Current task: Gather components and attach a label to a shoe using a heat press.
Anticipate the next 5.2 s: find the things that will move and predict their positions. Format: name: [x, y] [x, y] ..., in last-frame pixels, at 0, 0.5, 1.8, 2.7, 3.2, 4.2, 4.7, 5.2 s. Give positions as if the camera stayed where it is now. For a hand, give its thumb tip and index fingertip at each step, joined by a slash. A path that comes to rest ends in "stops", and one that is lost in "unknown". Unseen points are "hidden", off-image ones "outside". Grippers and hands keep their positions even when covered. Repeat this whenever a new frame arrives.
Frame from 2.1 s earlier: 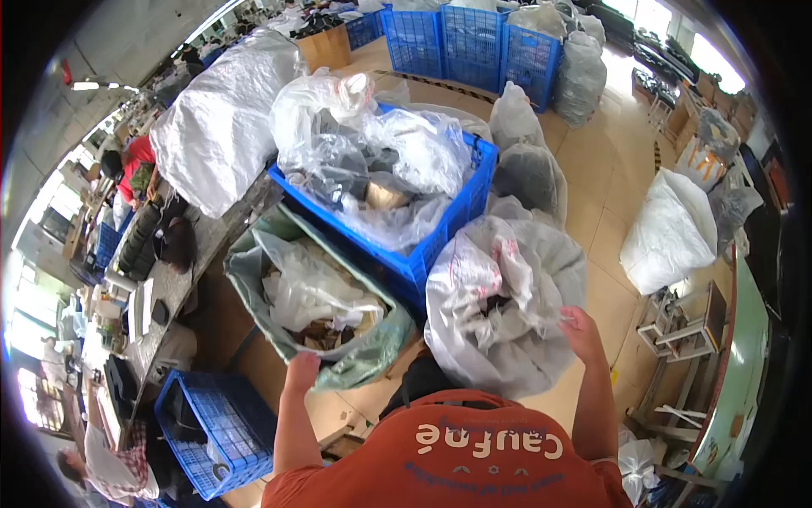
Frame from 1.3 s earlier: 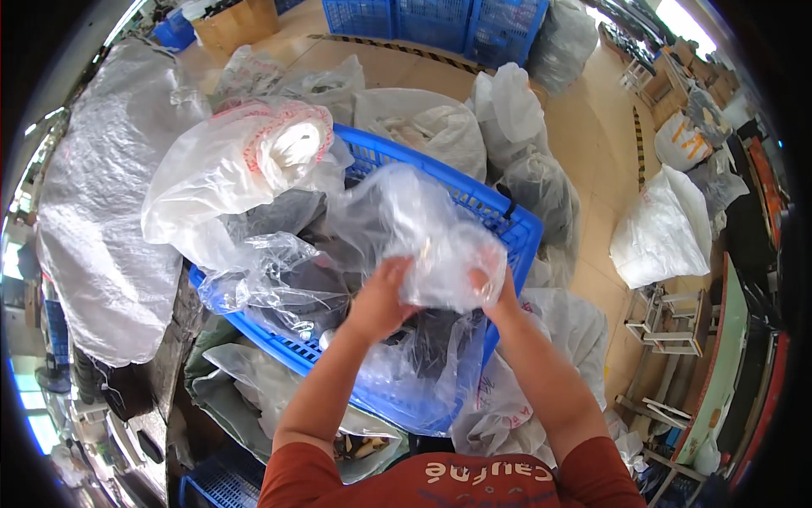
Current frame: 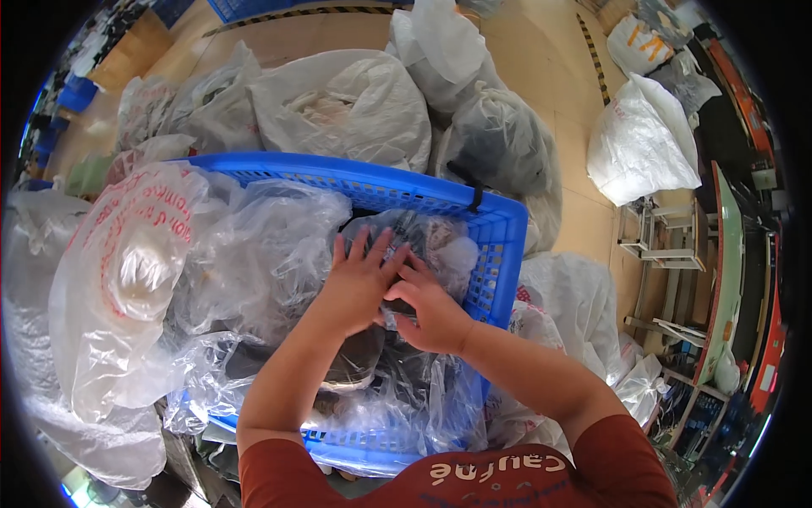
knotted clear bag with gray roll: [387, 237] [359, 229] [312, 228] [336, 241] [262, 279] [349, 221] stops
small bag of brown patterned pieces: [447, 245] [445, 251] [396, 376] [407, 448] stops
clear bag with olive and tan roll: [351, 358] [351, 358] [351, 358] [351, 358] [351, 358] [351, 358] [371, 389] hidden
clear bag of black fabric parts: [419, 375] [419, 375] [419, 375] hidden hidden [429, 341] [401, 370] [374, 396]
left hand: [377, 300]/[398, 250] [305, 214]/[307, 208] [255, 211]/[257, 227] [319, 275]/[301, 249] [203, 313]/[193, 296] [399, 318]/[399, 296] [363, 393]/[373, 377] [398, 338]/[403, 327]
right hand: [397, 321]/[381, 290] [450, 247]/[456, 229] [391, 443]/[385, 434] [387, 248]/[399, 240] [344, 330]/[331, 283] [399, 423]/[403, 392] [393, 412]/[397, 349] [410, 441]/[386, 389]

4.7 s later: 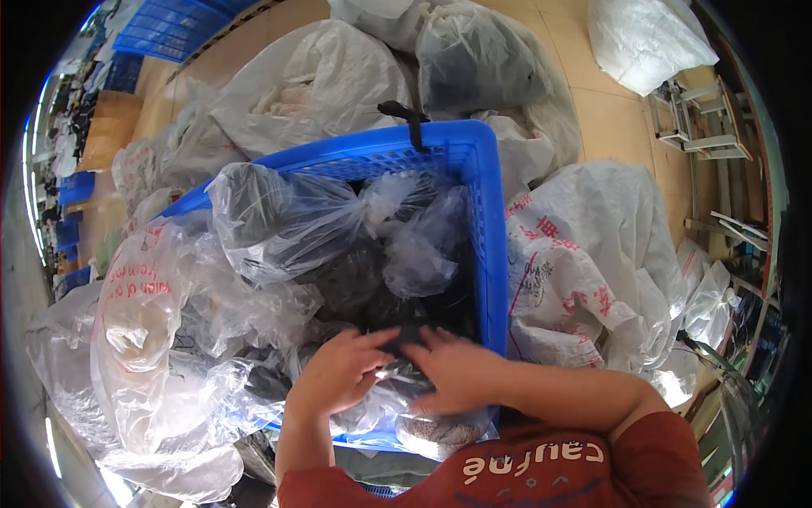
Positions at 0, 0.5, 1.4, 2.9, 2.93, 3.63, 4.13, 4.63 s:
clear bag of white labels with handwriting: hidden hidden hidden [342, 298] [342, 298] [312, 341] [332, 401] [320, 403]
clear bag of dark pieces: hidden hidden hidden [221, 402] [221, 402] [221, 402] [233, 434] [230, 450]
clear bag of black fabric parts: [412, 349] [391, 379] [393, 374] [385, 386] [390, 384] [404, 375] [397, 382] [390, 372]
left hand: [380, 380]/[386, 361] [421, 306]/[428, 291] [425, 271]/[425, 263] [201, 411]/[197, 402] [223, 405]/[215, 396] [281, 349]/[275, 356] [301, 405]/[287, 414] [284, 414]/[275, 422]
right hand: [414, 396]/[404, 327] [441, 422]/[403, 371] [439, 421]/[408, 369] [432, 404]/[401, 356] [434, 402]/[404, 352] [434, 399]/[408, 348] [439, 399]/[413, 343] [431, 383]/[412, 334]

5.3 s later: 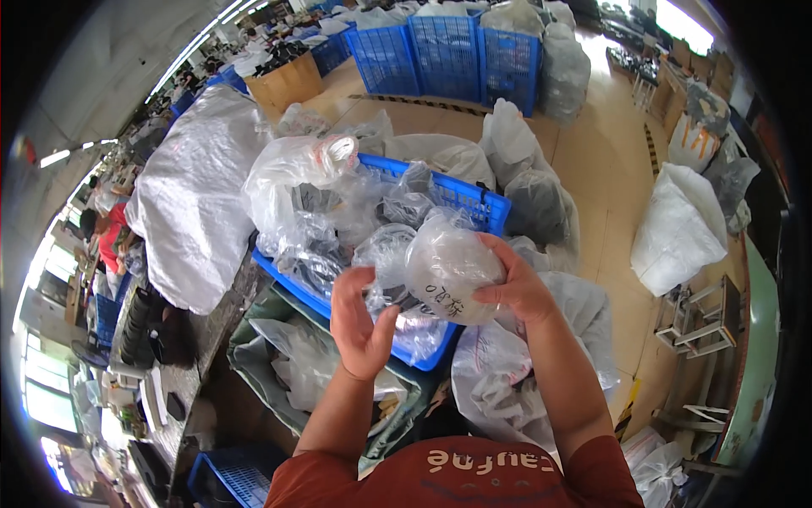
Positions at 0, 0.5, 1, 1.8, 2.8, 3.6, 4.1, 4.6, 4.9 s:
clear bag of white labels with handwriting: [453, 272] [445, 419] [339, 462] [255, 505] [236, 484] [178, 442] [158, 413] [172, 401] [170, 404]
clear bag of dark pieces: [387, 260] outside outside outside [187, 481] [139, 422] [125, 388] [142, 384] [144, 377]
left hand: [401, 307]/[376, 280] [377, 431]/[398, 415] [303, 492]/[307, 479] outside/[244, 507] [239, 468]/[234, 466] [173, 443]/[169, 436] [147, 409]/[145, 405] [163, 398]/[162, 393] [163, 392]/[164, 388]
right hand: [476, 299]/[471, 238] [501, 425]/[470, 344] [374, 493]/[346, 469] [251, 476]/[235, 467] [202, 460]/[199, 455] [176, 438]/[172, 433] [149, 402]/[146, 398] [162, 388]/[160, 385] [164, 392]/[162, 387]

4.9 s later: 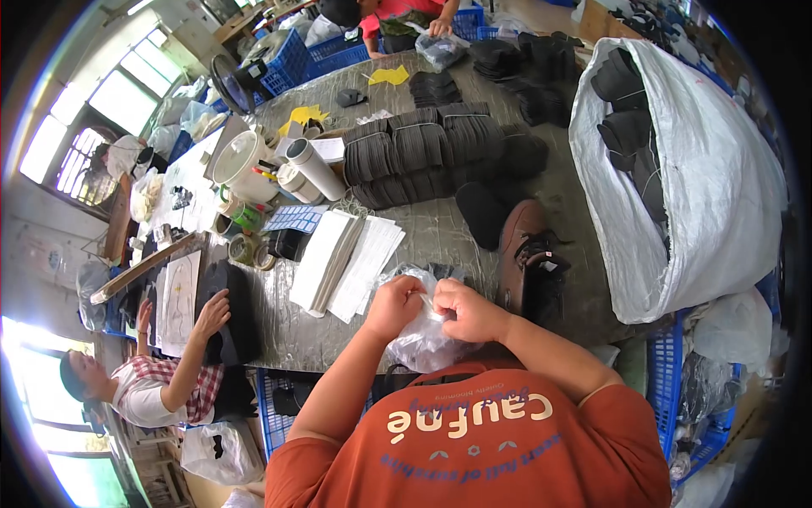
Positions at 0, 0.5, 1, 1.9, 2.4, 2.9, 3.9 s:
clear bag of white labels with handwriting: [422, 337] [426, 333] [425, 334] [423, 340] [415, 328] [427, 336] [384, 289]
clear bag of dark pieces: [425, 276] [425, 276] [425, 276] [425, 276] [425, 276] [424, 265] [463, 199]
left hand: [414, 299]/[420, 295] [418, 295]/[417, 290] [414, 298]/[419, 290] [419, 298]/[422, 293] [364, 274]/[371, 269] [411, 323]/[403, 292] [348, 278]/[363, 277]
right hand: [443, 327]/[445, 316] [440, 313]/[453, 304] [441, 298]/[445, 291] [436, 336]/[445, 323] [472, 264]/[461, 260] [424, 317]/[405, 286] [510, 199]/[502, 199]

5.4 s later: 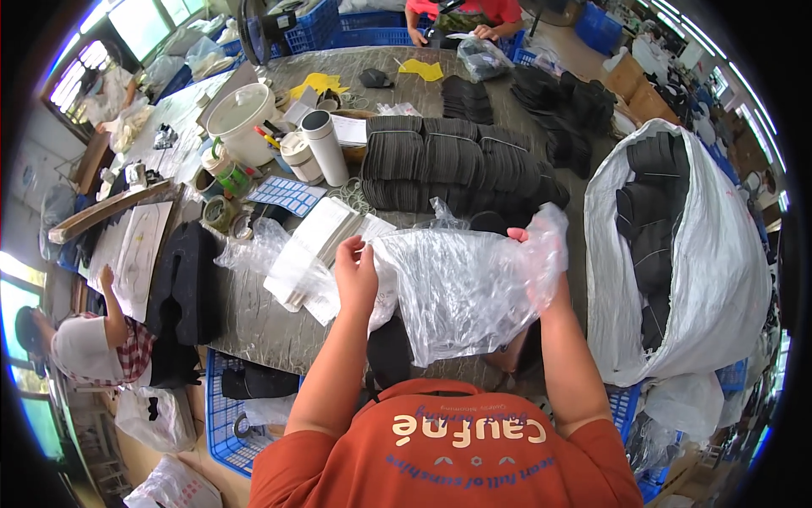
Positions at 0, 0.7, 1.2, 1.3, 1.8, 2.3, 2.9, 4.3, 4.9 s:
clear bag of white labels with handwriting: [374, 290] [365, 296] [368, 244] [399, 260] [368, 306] [359, 318] [369, 292] stops
clear bag of dark pieces: [467, 286] [499, 268] [508, 271] stops
brown leather boot: [518, 349] [518, 349] [518, 349] [518, 349] [518, 349] [518, 349] [519, 322] [556, 324] [552, 319]
left hand: [365, 247]/[362, 241] [334, 289]/[320, 305] [390, 299]/[394, 294] [367, 296]/[370, 288] [323, 326]/[315, 304] [334, 337]/[332, 321] [522, 296]/[518, 294] [535, 327]/[542, 312] unknown
right hand: [527, 242]/[528, 220] [585, 232]/[591, 217] [403, 286]/[419, 234] [416, 268]/[421, 246] [393, 312]/[385, 288] [455, 345]/[460, 338] [538, 294]/[535, 291] [525, 304]/[521, 296] [522, 302]/[515, 290]

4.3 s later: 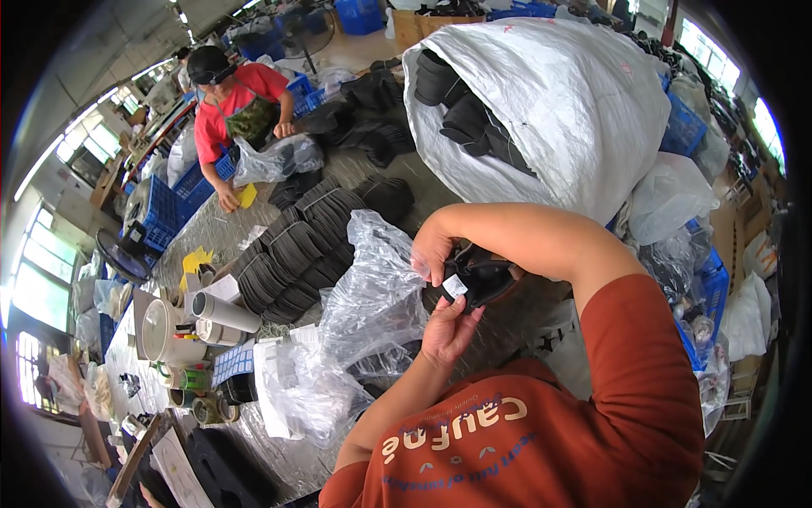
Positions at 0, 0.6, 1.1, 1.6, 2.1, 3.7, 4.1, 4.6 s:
clear bag of white labels with handwriting: [315, 394] [315, 394] [315, 394] [315, 394] [295, 387] [341, 392] stops
brown leather boot: [476, 279] [473, 278] [488, 271] [452, 298] stops
right hand: [437, 291]/[433, 286] [436, 291]/[429, 286] [452, 258]/[445, 250] [612, 416]/[618, 402] [356, 433]/[341, 429] [365, 377]/[366, 373] [379, 381]/[381, 372] [340, 369]/[332, 366]

